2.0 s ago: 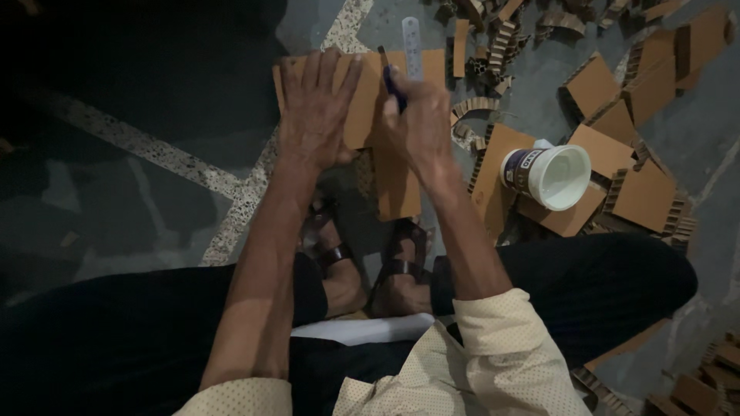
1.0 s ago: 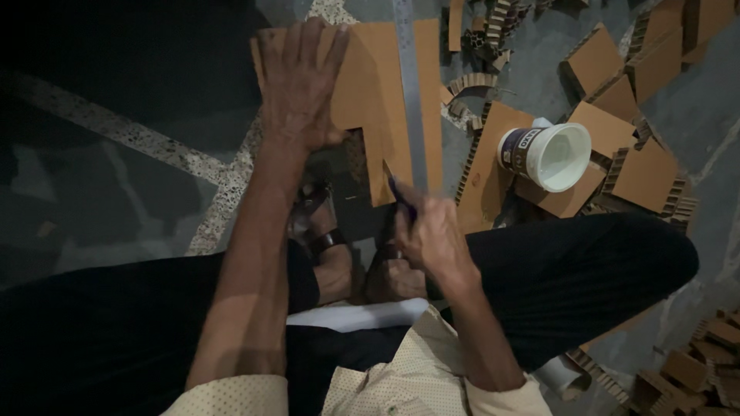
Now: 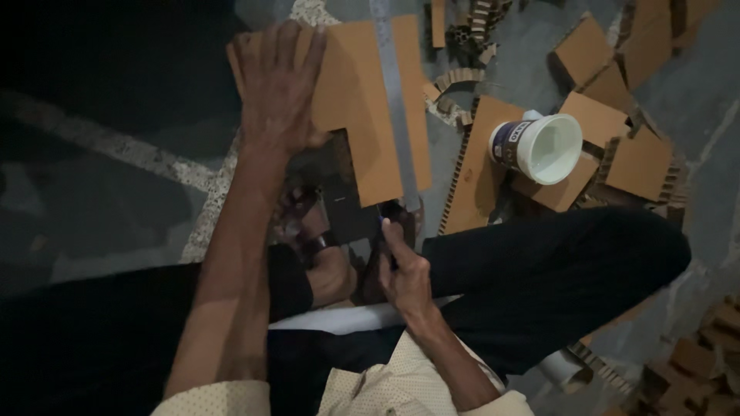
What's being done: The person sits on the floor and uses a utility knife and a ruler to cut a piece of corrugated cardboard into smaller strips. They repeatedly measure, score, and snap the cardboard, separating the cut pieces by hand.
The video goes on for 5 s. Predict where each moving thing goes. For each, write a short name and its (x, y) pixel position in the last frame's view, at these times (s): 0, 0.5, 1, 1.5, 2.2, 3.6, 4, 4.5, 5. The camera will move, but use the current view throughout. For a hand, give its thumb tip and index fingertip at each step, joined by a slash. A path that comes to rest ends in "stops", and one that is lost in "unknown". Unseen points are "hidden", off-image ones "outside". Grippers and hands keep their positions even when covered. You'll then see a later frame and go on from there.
blue utility knife: (387, 231) (382, 132) (370, 70) (366, 62) (399, 248) (348, 71) (356, 128) (362, 157) (424, 198)
left hand: (324, 129)/(320, 26) (326, 136)/(322, 30) (323, 135)/(324, 28) (325, 137)/(323, 28) (323, 133)/(319, 27) (318, 121)/(306, 22) (320, 131)/(305, 24) stops
right hand: (386, 250)/(389, 216) (382, 150)/(387, 115) (375, 86)/(372, 47) (374, 70)/(373, 41) (391, 267)/(396, 246) (350, 81)/(352, 53) (359, 141)/(362, 118) (364, 167)/(366, 138) (409, 197)/(430, 189)

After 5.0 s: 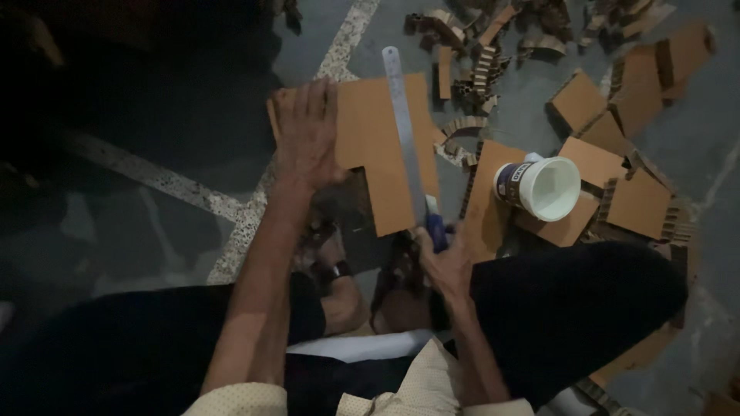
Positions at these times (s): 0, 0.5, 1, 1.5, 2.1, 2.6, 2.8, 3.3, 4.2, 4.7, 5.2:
blue utility knife: (436, 229) (455, 239) (438, 221) (442, 208) (393, 113) (393, 105) (397, 127) (396, 184) (413, 196) stops
steel ruler: (408, 150) (448, 140) (394, 133) (409, 98) (409, 98) (409, 98) (409, 98) (409, 98) (395, 140) stops
left hand: (337, 161)/(328, 82) (385, 196)/(299, 136) (361, 252)/(362, 160) (370, 249)/(367, 164) (363, 203)/(369, 158) (361, 200)/(359, 169) (365, 208)/(372, 153) (368, 219)/(372, 154) (390, 187)/(377, 92) (384, 180)/(381, 91) (387, 181)/(389, 106)
right hand: (422, 228)/(441, 221) (429, 236)/(434, 228) (413, 217)/(414, 213) (429, 213)/(440, 190) (394, 118)/(399, 97) (392, 117)/(399, 117) (398, 134)/(398, 120) (394, 191)/(402, 176) (397, 195)/(406, 184) (396, 199)/(402, 188) (394, 197)/(400, 188)

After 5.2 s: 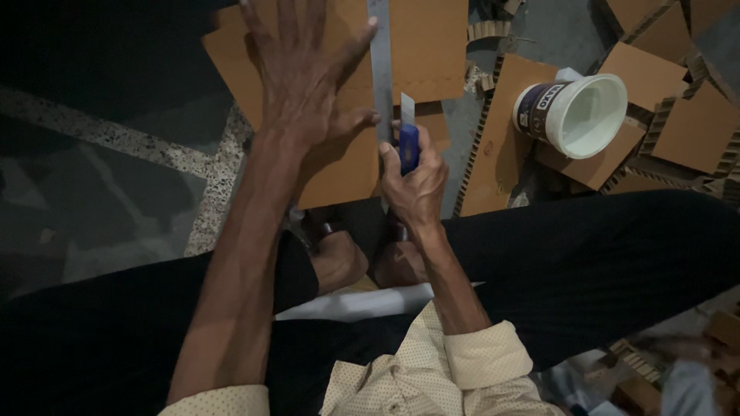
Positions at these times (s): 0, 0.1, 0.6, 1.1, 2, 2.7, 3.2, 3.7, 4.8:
blue utility knife: (408, 146) (409, 144) (408, 144) (408, 144) (408, 143) (400, 27) (403, 73) (439, 147) (402, 37)
steel ruler: (382, 75) (382, 73) (379, 72) (378, 71) (381, 66) (379, 62) (371, 54) (391, 68) (434, 17)
left hand: (380, 123)/(376, 22) (379, 123)/(375, 23) (382, 125)/(375, 21) (381, 127)/(373, 22) (378, 105)/(373, 7) (361, 80)/(375, 3) (375, 100)/(374, 9) (376, 102)/(375, 12) (368, 212)/(368, 90)
right hand: (387, 144)/(395, 132) (387, 143)/(395, 130) (386, 143)/(394, 129) (385, 142)/(395, 128) (391, 142)/(409, 116) (403, 35)/(405, 5) (406, 85)/(402, 57) (415, 153)/(428, 142) (406, 43)/(408, 15)

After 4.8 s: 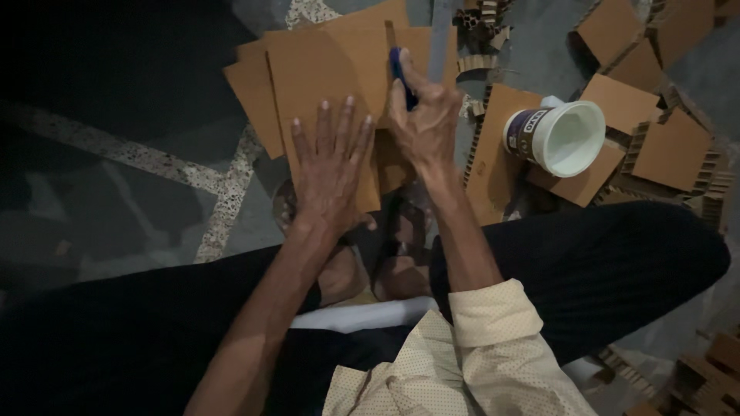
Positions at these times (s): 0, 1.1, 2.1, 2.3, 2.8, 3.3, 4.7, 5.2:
blue utility knife: (400, 73) (402, 98) (394, 151) (392, 152) (435, 182) (434, 179) hidden hidden
steel ruler: (439, 52) (439, 52) (439, 52) (439, 52) (429, 83) (455, 84) hidden hidden
L-shaped honeycomb cardboard piece: (353, 95) (353, 95) (353, 95) (353, 95) (350, 102) (374, 96) (364, 140) (394, 124)
left hand: (368, 229)/(369, 118) (353, 175)/(370, 114) (357, 189)/(370, 114) (365, 196)/(369, 114) (381, 175)/(357, 78) (387, 103)/(332, 33) (335, 115)/(312, 81) (358, 95)/(361, 75)
right hand: (404, 78)/(406, 54) (407, 110)/(410, 92) (397, 157)/(398, 135) (393, 159)/(395, 131) (414, 176)/(438, 155) (421, 173)/(437, 156) (407, 178)/(408, 159) (473, 85)/(431, 72)

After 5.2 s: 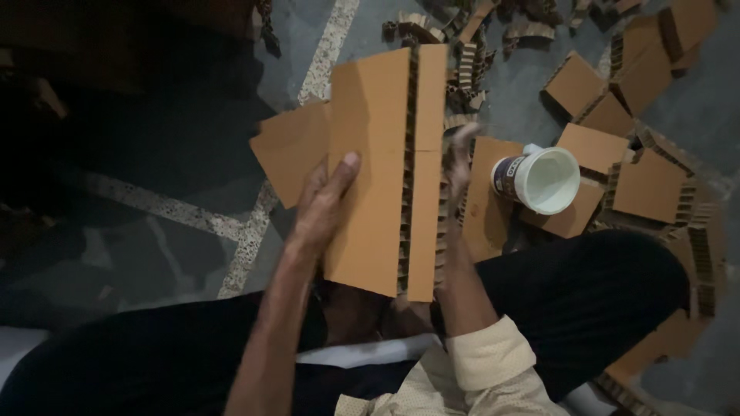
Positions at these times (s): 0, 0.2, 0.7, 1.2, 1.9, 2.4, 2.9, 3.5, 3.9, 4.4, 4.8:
L-shaped honeycomb cardboard piece: (379, 173) (353, 157) (370, 160) (371, 190) (375, 176) (403, 170) (390, 186) (394, 180) (389, 187) (378, 185) (390, 192)
long honeycomb cardboard strip: hidden hidden hidden hidden (401, 159) (531, 48) (465, 69) stops
short cardboard scrap: hidden hidden hidden hidden hidden hidden hidden hidden (444, 166) (442, 165) (510, 110)
left hand: (348, 153)/(354, 138) (335, 162)/(323, 147) (356, 150)/(319, 120) (383, 231)/(375, 196) (369, 227)/(361, 191) (382, 222)/(377, 193) (370, 237)/(357, 191) (367, 229)/(367, 207) (364, 239)/(338, 180) (350, 232)/(351, 206) (356, 244)/(358, 220)
right hand: (439, 139)/(407, 131) (471, 103)/(430, 87) (422, 110)/(407, 73) (393, 179)/(365, 149) (383, 173)/(380, 117) (478, 86)/(464, 95) (437, 186)/(428, 153) (487, 131)/(487, 115) (455, 177)/(445, 150) (445, 180)/(446, 146) (501, 129)/(489, 130)

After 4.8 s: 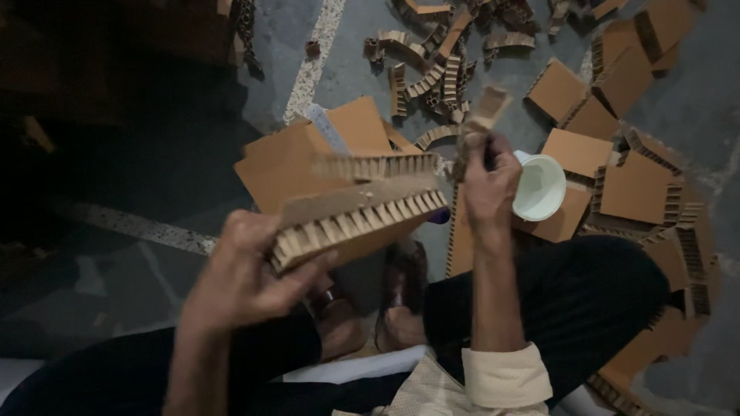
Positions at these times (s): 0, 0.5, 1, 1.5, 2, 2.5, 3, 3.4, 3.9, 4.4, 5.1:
L-shaped honeycomb cardboard piece: (361, 208) (373, 217) (375, 183) (383, 164) (381, 179) (368, 187) (368, 193) (365, 194) (383, 190) (425, 206) hidden
ragged honeycomb cardboard strip: hidden hidden hidden hidden hidden hidden (392, 195) (431, 180) (510, 161) hidden hidden
left hand: (332, 260)/(333, 236) (374, 204)/(366, 166) (363, 194)/(347, 168) (363, 208)/(355, 184) (369, 215)/(362, 193) (383, 211)/(372, 200) (382, 252)/(383, 224) (383, 243)/(379, 202) (389, 251)/(371, 184) (370, 256)/(398, 179) (347, 186)/(320, 90)
right hand: (475, 136)/(465, 138) (401, 229)/(408, 173) (417, 189)/(417, 163) (417, 187)/(406, 176) (431, 178)/(449, 138) (397, 220)/(388, 170) (395, 195)/(398, 187) (458, 174)/(436, 160) (461, 162)/(466, 163) (439, 205)/(461, 163) (692, 213)/(701, 202)

